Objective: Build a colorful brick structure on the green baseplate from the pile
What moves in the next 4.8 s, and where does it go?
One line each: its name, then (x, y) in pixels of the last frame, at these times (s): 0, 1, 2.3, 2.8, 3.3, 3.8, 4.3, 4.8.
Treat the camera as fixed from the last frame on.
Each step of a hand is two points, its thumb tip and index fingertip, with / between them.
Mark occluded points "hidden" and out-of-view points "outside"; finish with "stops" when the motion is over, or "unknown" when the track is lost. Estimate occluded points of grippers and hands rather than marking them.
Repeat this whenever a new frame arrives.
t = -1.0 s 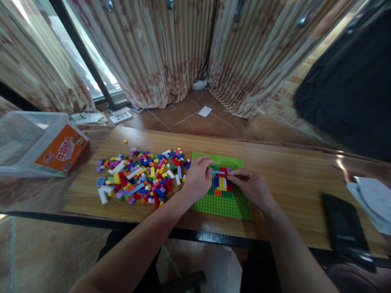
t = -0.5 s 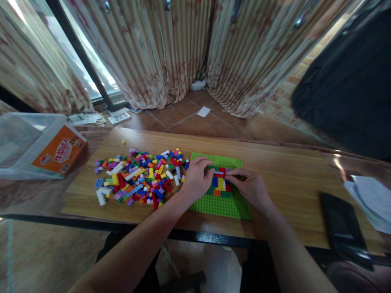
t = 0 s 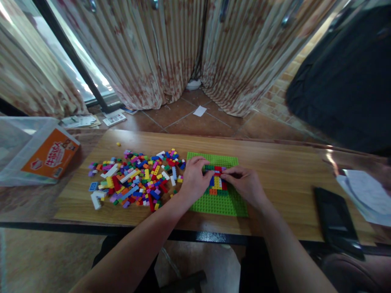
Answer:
left hand: (212, 171)/(210, 165) (212, 171)/(213, 167) (173, 149)/(177, 146) (168, 148)/(173, 147) (181, 170)/(186, 167) (179, 169)/(181, 167) (173, 170)/(176, 169) (163, 171)/(173, 169)
right hand: (221, 175)/(221, 175) (224, 174)/(226, 174) (224, 170)/(225, 171) (192, 183)/(187, 182) (193, 176)/(187, 175) (190, 179)/(183, 179) (187, 182)/(181, 182) (181, 183)/(179, 176)

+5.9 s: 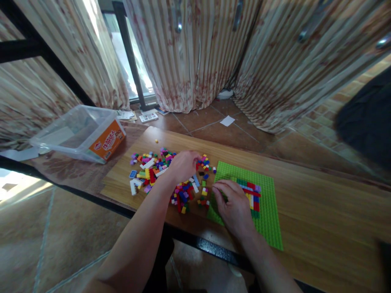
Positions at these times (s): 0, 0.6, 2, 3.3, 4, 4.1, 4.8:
left hand: (193, 161)/(201, 163) (188, 164)/(198, 161) (202, 166)/(204, 165) (232, 174)/(230, 176) (233, 174)/(233, 179) (231, 174)/(231, 178) (232, 179)/(233, 184)
right hand: (214, 188)/(211, 188) (214, 190)/(210, 190) (216, 192)/(211, 194) (231, 184)/(228, 176) (261, 186)/(256, 185) (264, 188)/(259, 188) (259, 191)/(255, 190)

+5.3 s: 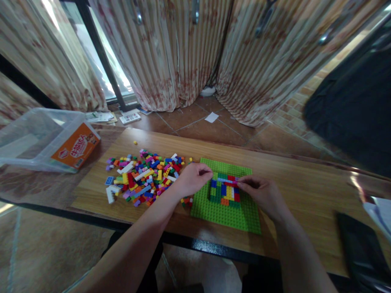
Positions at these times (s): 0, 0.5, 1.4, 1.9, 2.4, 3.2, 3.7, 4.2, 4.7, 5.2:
right hand: (236, 183)/(236, 183) (240, 183)/(239, 182) (237, 182)/(237, 180) (234, 181)/(235, 180) (229, 186)/(232, 177) (224, 183)/(226, 169) (219, 181)/(219, 172) stops

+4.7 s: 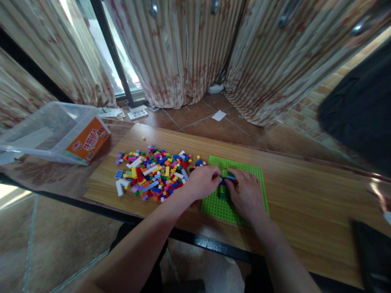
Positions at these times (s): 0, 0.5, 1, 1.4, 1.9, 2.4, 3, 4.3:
right hand: (227, 180)/(228, 171) (226, 180)/(227, 171) (247, 179)/(242, 172) (246, 183)/(244, 174) (244, 182)/(239, 175) stops

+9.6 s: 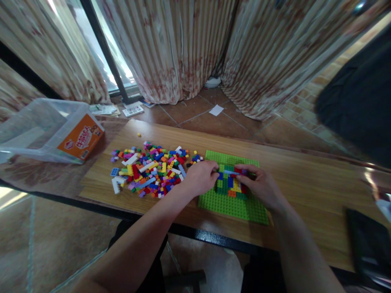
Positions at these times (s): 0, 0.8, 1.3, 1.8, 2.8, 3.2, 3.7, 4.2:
left hand: (218, 174)/(217, 174) (217, 174)/(217, 174) (218, 174)/(217, 174) (218, 174)/(217, 173) (218, 174)/(217, 174) (210, 165)/(213, 164) (182, 163)/(191, 164) (177, 171)/(185, 171)

